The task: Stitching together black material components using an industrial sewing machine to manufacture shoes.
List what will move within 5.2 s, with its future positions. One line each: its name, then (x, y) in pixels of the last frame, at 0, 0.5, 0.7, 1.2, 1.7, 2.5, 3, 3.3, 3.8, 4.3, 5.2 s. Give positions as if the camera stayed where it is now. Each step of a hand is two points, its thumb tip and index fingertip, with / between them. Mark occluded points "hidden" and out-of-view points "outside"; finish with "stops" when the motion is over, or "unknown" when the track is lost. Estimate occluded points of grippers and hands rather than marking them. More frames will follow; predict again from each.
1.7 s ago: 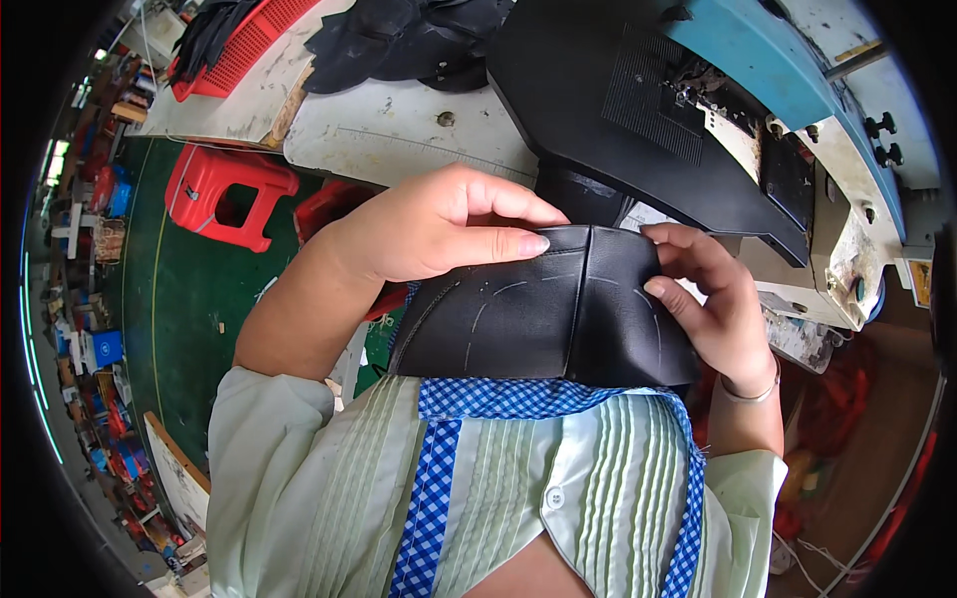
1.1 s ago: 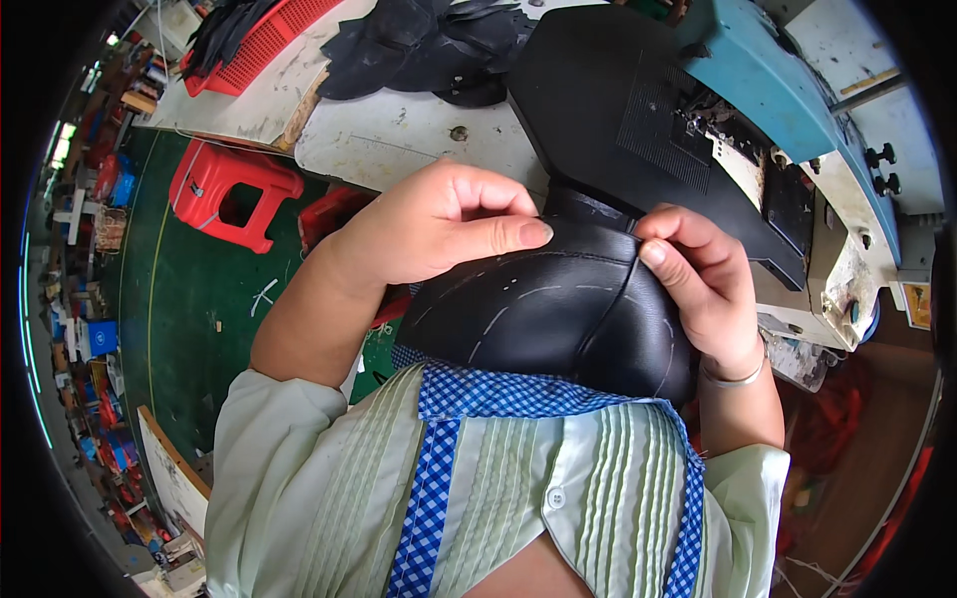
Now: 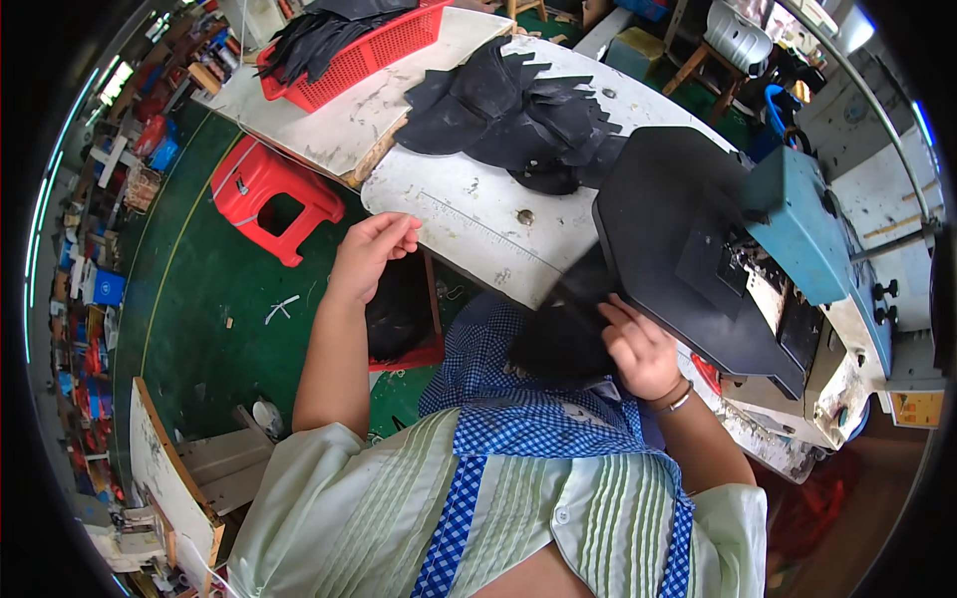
black leather shoe upper: (467, 108) (472, 112) (467, 124) (663, 294) (680, 303) (707, 295) (704, 285) (699, 278) (700, 265) (706, 255) (685, 222)
left hand: (407, 215)/(421, 222) (457, 120)/(440, 110) (444, 129)/(431, 137) (573, 279)/(579, 238) (675, 313)/(704, 274) (692, 300)/(714, 257) (695, 279)/(718, 265) (696, 276)/(709, 259) (697, 268)/(711, 246) (697, 257)/(709, 239) (686, 267)/(712, 240)
right hand: (614, 347)/(610, 336) (659, 366)/(652, 342) (655, 375)/(650, 353) (683, 348)/(690, 304) (701, 343)/(705, 295) (717, 333)/(725, 279) (712, 342)/(721, 294) (711, 339)/(719, 292) (709, 334)/(722, 284) (711, 329)/(719, 283) (719, 312)/(717, 285)

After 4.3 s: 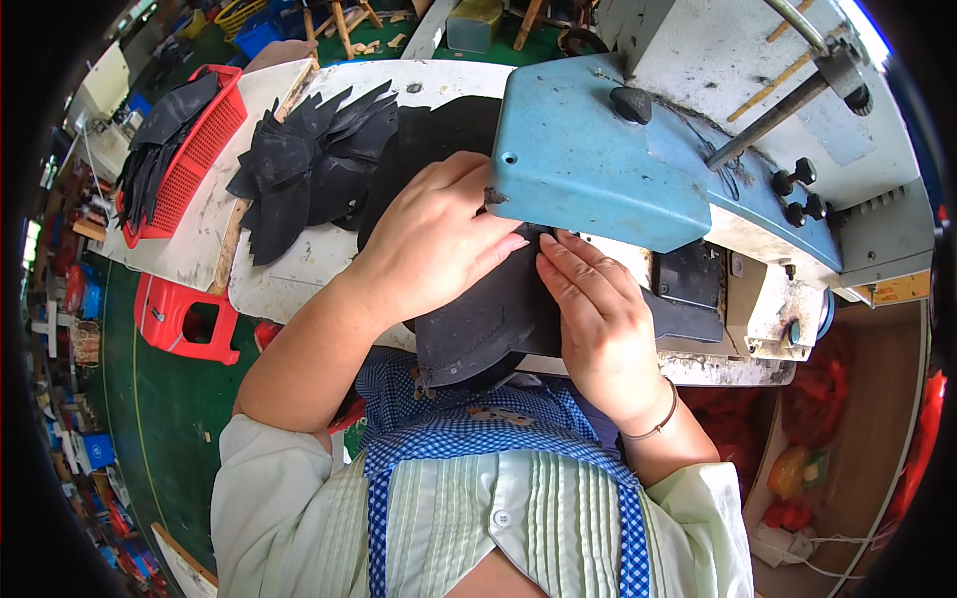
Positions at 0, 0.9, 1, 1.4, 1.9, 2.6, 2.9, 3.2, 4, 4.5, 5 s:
black leather shoe upper: (478, 254) (458, 222) (437, 197) (411, 173) (400, 169) (397, 204) (408, 279) (388, 270) (484, 427) (454, 404) (465, 419)
left hand: (508, 240)/(514, 214) (504, 254)/(524, 210) (508, 251)/(522, 208) (507, 222)/(510, 186) (493, 197)/(481, 160) (472, 272)/(443, 184) (436, 370)/(425, 306) (453, 332)/(437, 293) (475, 424)/(482, 397) (450, 417)/(461, 362) (445, 418)/(458, 373)
right hand: (560, 311)/(546, 258) (566, 287)/(545, 261) (566, 288)/(545, 262) (562, 283)/(539, 256) (552, 295)/(538, 252) (537, 292)/(534, 264) (520, 309)/(517, 252) (481, 341)/(472, 276) (479, 438)/(483, 395) (506, 429)/(483, 397) (536, 386)/(534, 362)

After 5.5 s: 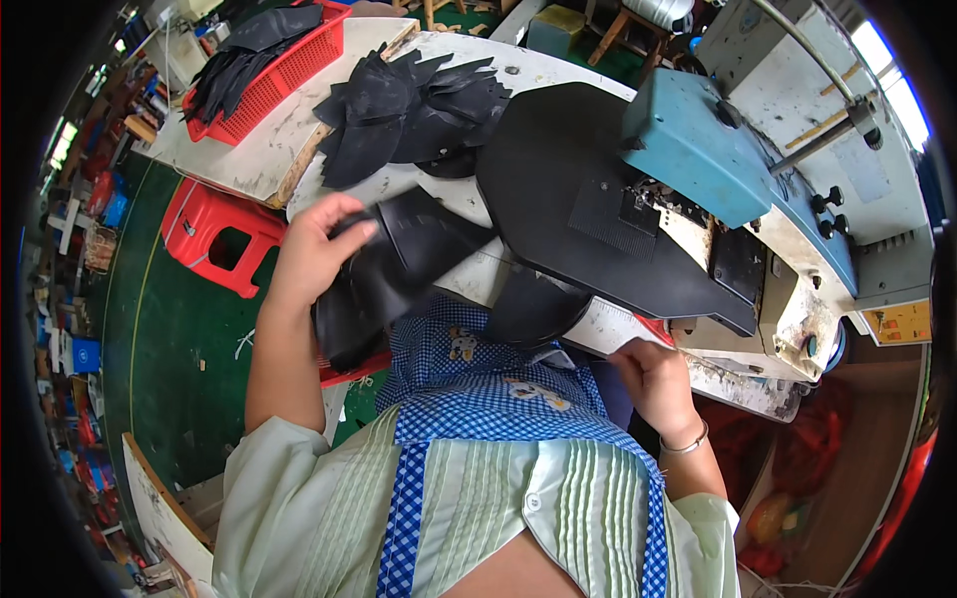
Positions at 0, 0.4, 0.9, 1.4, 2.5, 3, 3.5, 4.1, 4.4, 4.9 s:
black leather shoe upper: (392, 269) (489, 245) (489, 250) (489, 250) hidden hidden hidden hidden hidden hidden
black leather shoe upper: (369, 123) (369, 123) (380, 121) (363, 108) (589, 236) (600, 225) (597, 225) (598, 210) (596, 199) (597, 195)
left hand: (381, 234)/(379, 221) (536, 249)/(531, 231) (378, 136)/(360, 131) (351, 119)/(351, 94) (592, 260)/(609, 222) (599, 244)/(614, 210) (597, 235)/(617, 201) (602, 217)/(618, 200) (604, 227)/(619, 198) (603, 229)/(612, 191)
right hand: (610, 358)/(617, 360) (611, 378)/(622, 382) (639, 382)/(650, 386) (622, 352)/(628, 338) (642, 282)/(635, 239) (646, 272)/(638, 231) (643, 281)/(640, 233) (640, 282)/(638, 233) (644, 272)/(636, 230) (641, 273)/(636, 228)

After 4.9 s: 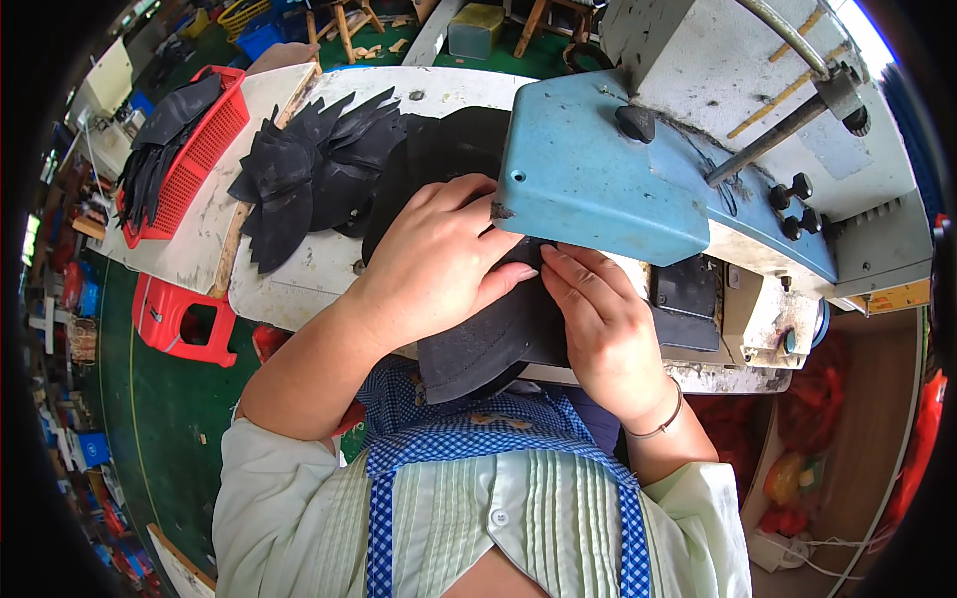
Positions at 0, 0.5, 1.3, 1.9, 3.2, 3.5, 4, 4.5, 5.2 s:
black leather shoe upper: (478, 266) (478, 254) (463, 238) (408, 189) (313, 377) (361, 402) (366, 380) (262, 293) (396, 264)
black leather shoe upper: (281, 194) (281, 194) (281, 194) (281, 194) (281, 194) (281, 194) (281, 194) (281, 194) (303, 182)
left hand: (516, 274)/(517, 228) (510, 263)/(519, 228) (501, 260)/(505, 218) (498, 227)/(499, 173) (323, 364)/(337, 321) (331, 387)/(313, 319) (325, 355)/(318, 300) (271, 300)/(258, 262) (292, 204)/(270, 211)
right hand: (569, 313)/(551, 268) (570, 305)/(549, 267) (568, 300)/(550, 269) (568, 303)/(553, 279) (531, 370)/(545, 282) (524, 407)/(509, 375) (514, 364)/(522, 375) (528, 417)/(521, 413) (559, 406)/(552, 401)

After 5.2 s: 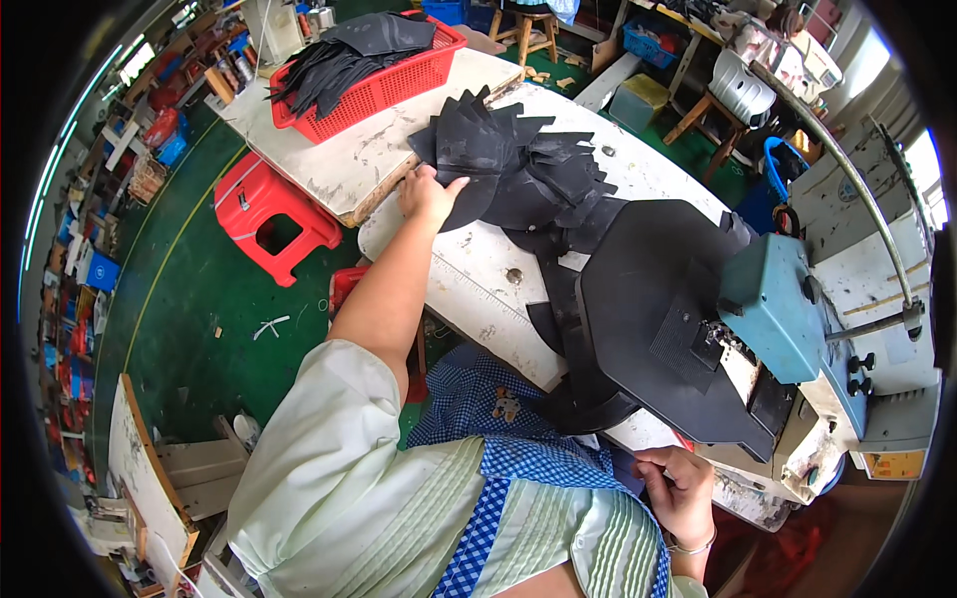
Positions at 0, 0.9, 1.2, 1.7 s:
black leather shoe upper: (467, 167) (608, 385) (629, 352) (634, 344)
left hand: (453, 181)/(428, 176) (570, 356)/(594, 299) (638, 381)/(673, 338) (664, 375)/(686, 334)
right hand: (643, 463)/(640, 458) (664, 427)/(672, 391) (673, 410)/(680, 367) (682, 400)/(691, 357)

